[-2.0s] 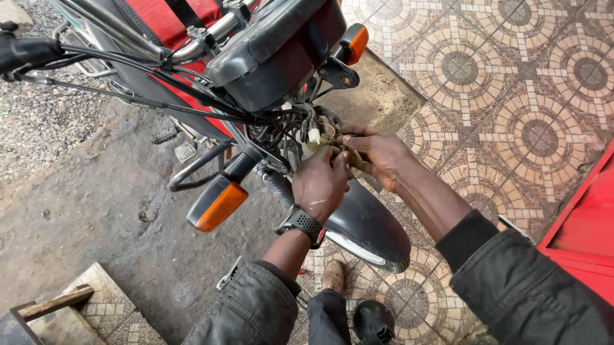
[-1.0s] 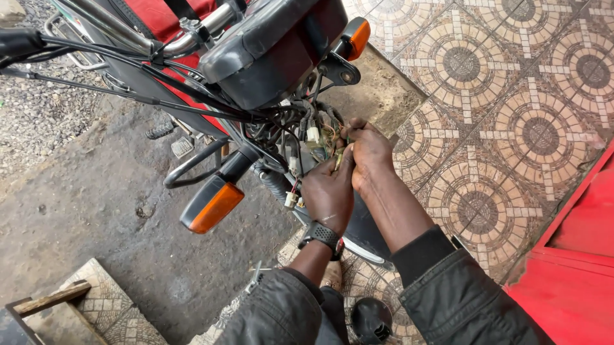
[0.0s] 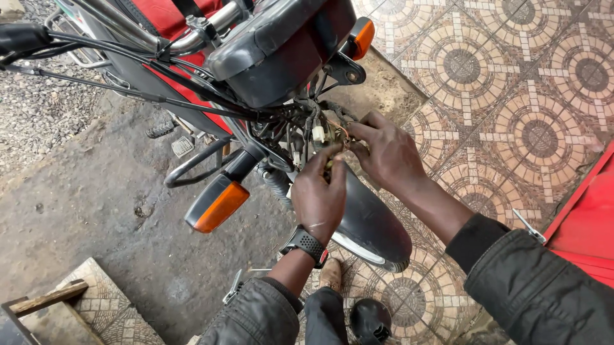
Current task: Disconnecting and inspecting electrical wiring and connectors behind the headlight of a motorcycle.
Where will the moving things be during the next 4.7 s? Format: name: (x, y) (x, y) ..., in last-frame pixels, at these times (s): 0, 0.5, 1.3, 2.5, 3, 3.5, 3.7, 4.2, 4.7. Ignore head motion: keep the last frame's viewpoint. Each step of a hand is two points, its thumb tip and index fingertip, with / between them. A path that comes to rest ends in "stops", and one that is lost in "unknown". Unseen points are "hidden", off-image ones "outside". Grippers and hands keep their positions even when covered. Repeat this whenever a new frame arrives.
bundle of colored wires with connectors: (335, 139) (337, 138) (336, 134) (335, 134) (350, 135) (343, 139) (341, 140) (344, 136) (342, 143)
left hand: (335, 161)/(339, 149) (355, 146)/(348, 156) (354, 150)/(357, 166) (343, 158)/(343, 149) (348, 138)/(349, 120) (342, 136)/(338, 130) (335, 132)/(334, 132) (335, 124)/(337, 132) (347, 129)/(341, 134)
right hand: (353, 147)/(344, 136) (353, 130)/(347, 128) (347, 121)/(344, 105) (354, 140)/(347, 123) (356, 134)/(348, 124) (350, 134)/(343, 126) (351, 134)/(344, 129) (352, 129)/(339, 122) (352, 127)/(341, 124)

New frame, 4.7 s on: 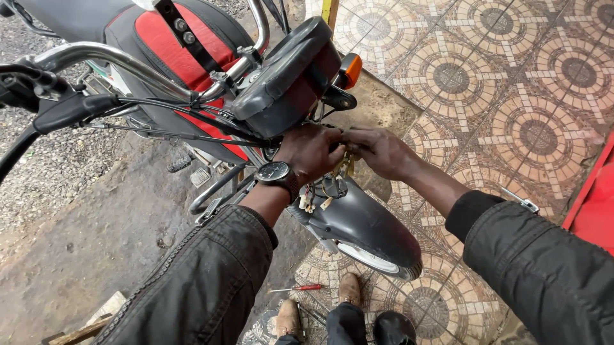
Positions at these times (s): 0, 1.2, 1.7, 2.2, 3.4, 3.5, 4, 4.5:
bundle of colored wires with connectors: (342, 158) (337, 156) (323, 156) (330, 154) stops
left hand: (345, 146)/(340, 151) (337, 172)/(320, 152) (332, 166)/(319, 158) (326, 161)/(328, 171) (339, 151)/(340, 176) (337, 151)/(338, 176) (342, 154)/(347, 182) (339, 155)/(320, 160)
right hand: (350, 144)/(340, 142) (358, 151)/(340, 142) (337, 157)/(327, 149) (334, 135)/(336, 156) (336, 132)/(337, 139) (332, 133)/(332, 141) (344, 130)/(335, 144) (336, 132)/(335, 139)

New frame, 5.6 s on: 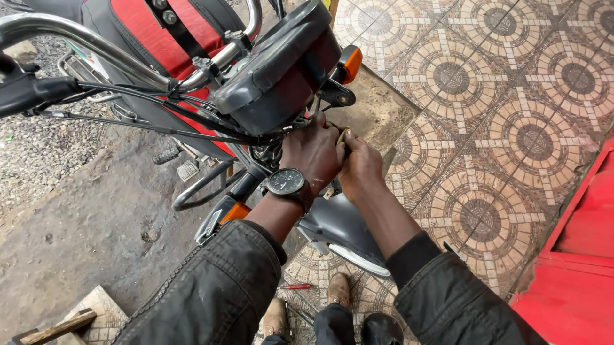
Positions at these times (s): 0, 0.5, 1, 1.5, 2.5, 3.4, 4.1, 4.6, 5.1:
bundle of colored wires with connectors: (341, 139) (339, 138) (343, 138) (350, 137) (331, 169) (327, 167) (329, 171) stops
left hand: (344, 146)/(331, 144) (339, 141)/(328, 141) (346, 146)/(335, 151) (352, 141)/(338, 151) (343, 206)/(324, 172) (343, 198)/(309, 177) (338, 207)/(314, 189) (339, 203)/(329, 188) (330, 204)/(330, 192)
right hand: (349, 134)/(344, 132) (333, 137)/(333, 137) (342, 130)/(338, 130) (349, 122)/(344, 128) (345, 170)/(340, 173) (347, 173)/(341, 179) (357, 170)/(348, 172) (346, 192)/(348, 169) (352, 172)/(349, 158)

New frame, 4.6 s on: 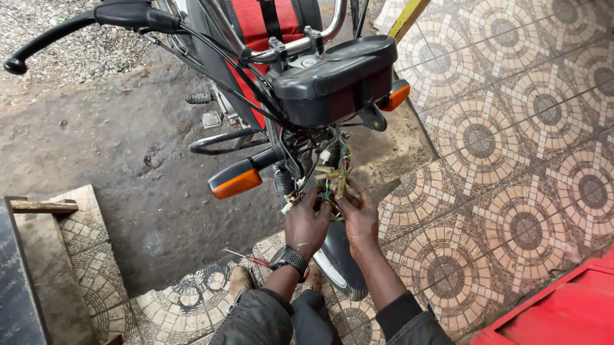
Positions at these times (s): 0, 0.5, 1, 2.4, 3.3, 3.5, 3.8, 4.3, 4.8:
bundle of colored wires with connectors: (333, 176) (336, 175) (338, 167) (338, 170) (335, 168) (333, 169) (334, 170) (341, 170) (345, 169)
left hand: (329, 204)/(327, 188) (321, 202)/(325, 192) (340, 179)/(324, 188) (352, 185)/(337, 198) (341, 190)/(332, 200) (336, 191)/(330, 207) (337, 189)/(331, 207) (317, 190)/(329, 198) (318, 205)/(326, 178)
right hand: (339, 198)/(349, 179) (351, 183)/(354, 171) (353, 172)/(357, 167) (344, 168)/(344, 169) (345, 165)/(342, 171) (348, 169)/(344, 175) (345, 164)/(343, 170) (358, 171)/(359, 168) (365, 170)/(367, 160)

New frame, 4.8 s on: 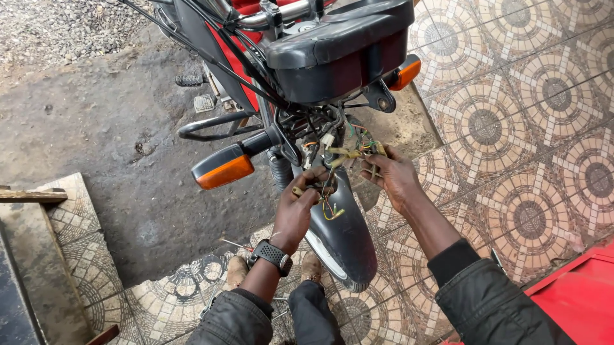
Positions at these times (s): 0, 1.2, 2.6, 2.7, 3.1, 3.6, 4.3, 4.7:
bundle of colored wires with connectors: (346, 158) (351, 159) (358, 155) (361, 154) (362, 154) (347, 146) (346, 148) (342, 146)
left hand: (317, 198)/(325, 168) (328, 213)/(330, 169) (359, 178)/(358, 181) (352, 176)/(360, 157) (364, 181)/(353, 176) (352, 164)/(341, 175) (345, 167)/(335, 190) (344, 168)/(331, 179)
right hand: (368, 159)/(370, 148) (352, 168)/(352, 162) (368, 159)/(368, 149) (369, 159)/(368, 147) (373, 160)/(370, 152) (352, 144)/(353, 140) (342, 151)/(336, 145) (341, 146)/(341, 145)

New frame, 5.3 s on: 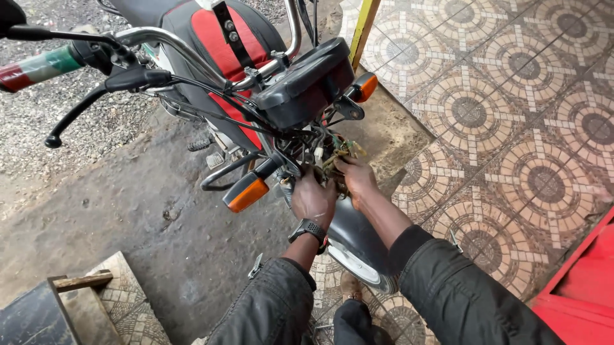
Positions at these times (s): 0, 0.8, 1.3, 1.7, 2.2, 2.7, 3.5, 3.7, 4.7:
bundle of colored wires with connectors: (339, 154) (338, 149) (340, 144) (343, 146) (343, 146) (346, 148) (346, 145) (347, 144) (354, 144)
left hand: (332, 182)/(322, 180) (341, 175)/(341, 186) (344, 166)/(341, 185) (351, 169)/(344, 188) (331, 175)/(326, 175) (350, 168)/(335, 150) (351, 165)/(343, 172) (350, 166)/(344, 175) (324, 198)/(315, 212)
right hand: (338, 160)/(343, 156) (340, 156)/(343, 152) (343, 150)/(341, 148) (345, 149)/(342, 148) (352, 146)/(349, 144) (357, 150)/(355, 150) (352, 150)/(348, 144) (348, 149)/(344, 145) (372, 132)/(367, 130)

